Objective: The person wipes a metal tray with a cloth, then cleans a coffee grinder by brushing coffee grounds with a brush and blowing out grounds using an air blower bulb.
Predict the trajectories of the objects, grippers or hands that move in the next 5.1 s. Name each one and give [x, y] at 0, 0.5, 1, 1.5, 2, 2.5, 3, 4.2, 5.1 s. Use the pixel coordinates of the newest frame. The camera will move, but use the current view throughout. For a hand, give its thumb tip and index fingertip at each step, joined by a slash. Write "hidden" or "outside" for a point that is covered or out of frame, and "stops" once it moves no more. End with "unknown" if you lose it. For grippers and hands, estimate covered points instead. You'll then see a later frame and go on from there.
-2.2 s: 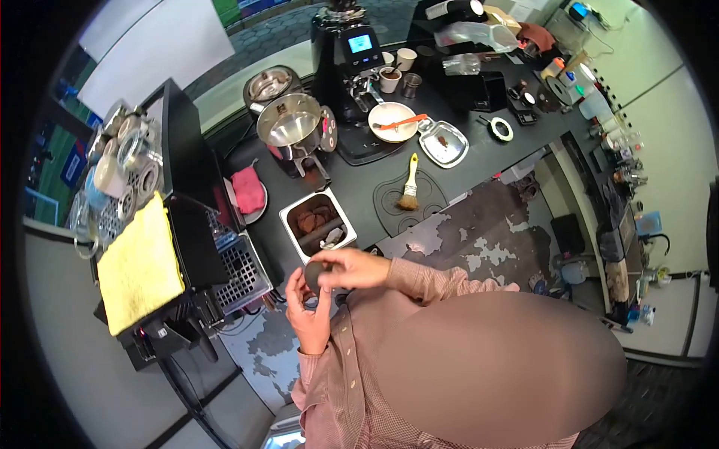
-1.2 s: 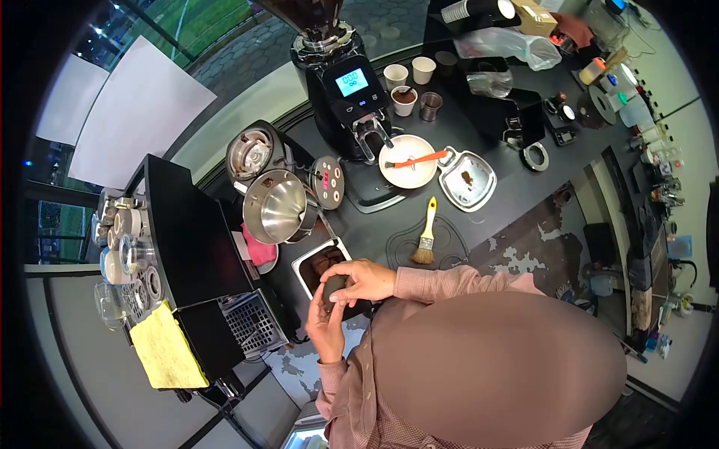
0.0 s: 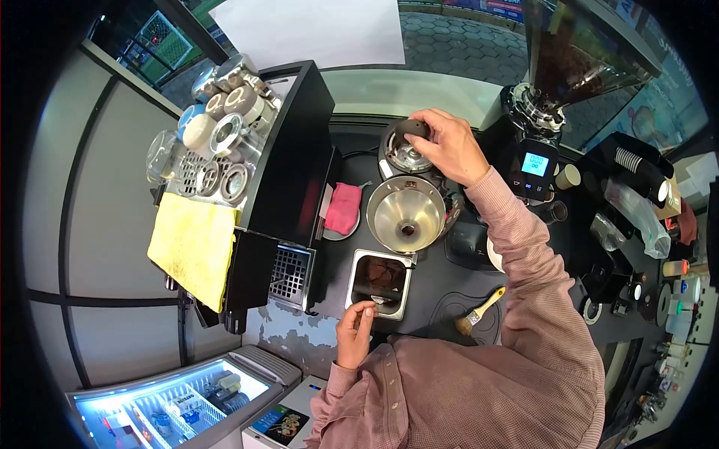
black rubber air blower bulb: [412, 131] [410, 130] [399, 120] [434, 103] [453, 120] [430, 128] [423, 130] [421, 126] [497, 137]
left hand: [369, 310]/[372, 304] [370, 303]/[372, 296] [352, 186]/[357, 160] [393, 90]/[410, 97] [400, 97]/[425, 116] [401, 96]/[420, 112] [399, 95]/[423, 114] [396, 95]/[419, 113] [468, 165]/[451, 128]
right hand: [411, 137]/[413, 122] [406, 138]/[409, 119] [395, 127]/[396, 111] [429, 106]/[432, 92] [448, 127]/[453, 109] [431, 131]/[429, 112] [418, 138]/[420, 125] [418, 132]/[419, 115] [494, 144]/[499, 119]

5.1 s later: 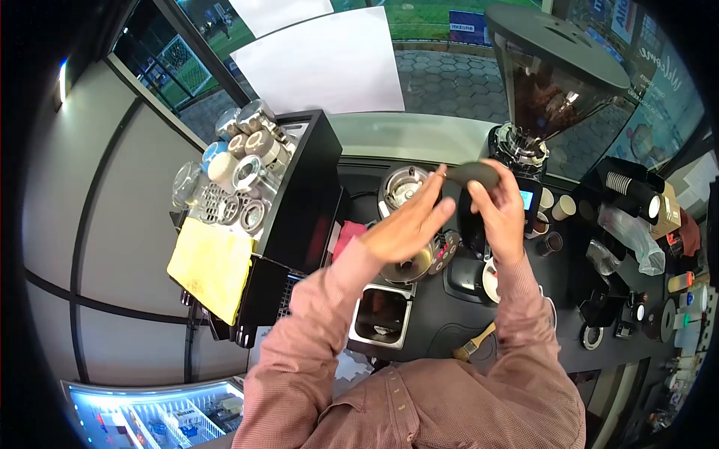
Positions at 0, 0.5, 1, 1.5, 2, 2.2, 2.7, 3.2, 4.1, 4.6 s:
black rubber air blower bulb: [476, 177] [397, 326] [366, 326] [362, 332] [362, 341] [359, 339] [368, 337] [364, 335] [370, 340] [405, 328]
left hand: [448, 204]/[438, 172] [407, 345]/[394, 304] [360, 338]/[356, 314] [370, 345]/[356, 314] [363, 346]/[363, 339] [366, 348]/[356, 320] [369, 343]/[367, 324] [367, 342]/[364, 323] [374, 351]/[366, 326] [364, 342]/[362, 332]
right hand: [473, 184]/[480, 161] [396, 335]/[395, 312] [359, 334]/[358, 317] [351, 337]/[358, 312] [354, 347]/[353, 326] [363, 339]/[358, 320] [456, 247]/[451, 243] [454, 251]/[448, 247] [400, 340]/[402, 324] [398, 341]/[400, 315]

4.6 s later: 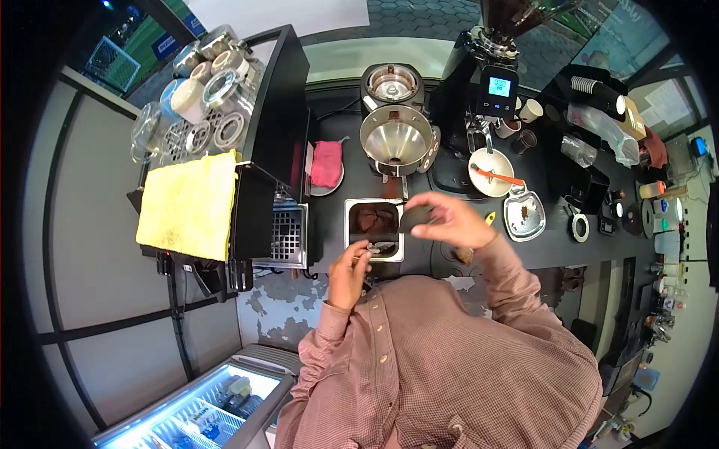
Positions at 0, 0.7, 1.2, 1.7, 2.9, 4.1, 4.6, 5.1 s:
black rubber air blower bulb: [418, 218] [396, 61] [395, 56] [392, 59] [396, 60] [417, 76] [396, 71] [380, 61]
left hand: [369, 254]/[364, 244] [356, 260]/[356, 251] [351, 260]/[357, 251] [349, 266]/[356, 257] [363, 263]/[369, 254] [363, 260]/[371, 255] [375, 257]/[380, 251] [379, 251]/[385, 247]
right hand: [414, 232]/[408, 207] [394, 65]/[396, 49] [395, 60]/[388, 46] [393, 63]/[384, 49] [394, 65]/[387, 52] [416, 82]/[414, 70] [394, 74]/[389, 63] [377, 63]/[375, 51]

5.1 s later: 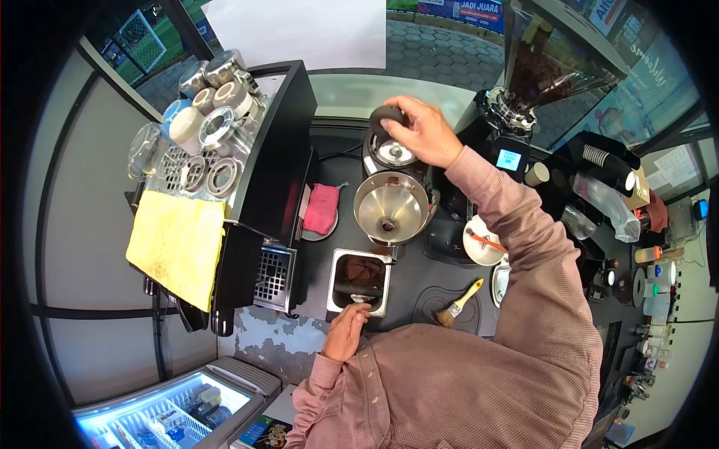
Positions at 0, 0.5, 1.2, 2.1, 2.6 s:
right hand: [384, 125]/[385, 109] [383, 121]/[383, 105] [403, 126]/[396, 109] [394, 123]/[391, 106] [393, 124]/[392, 108]

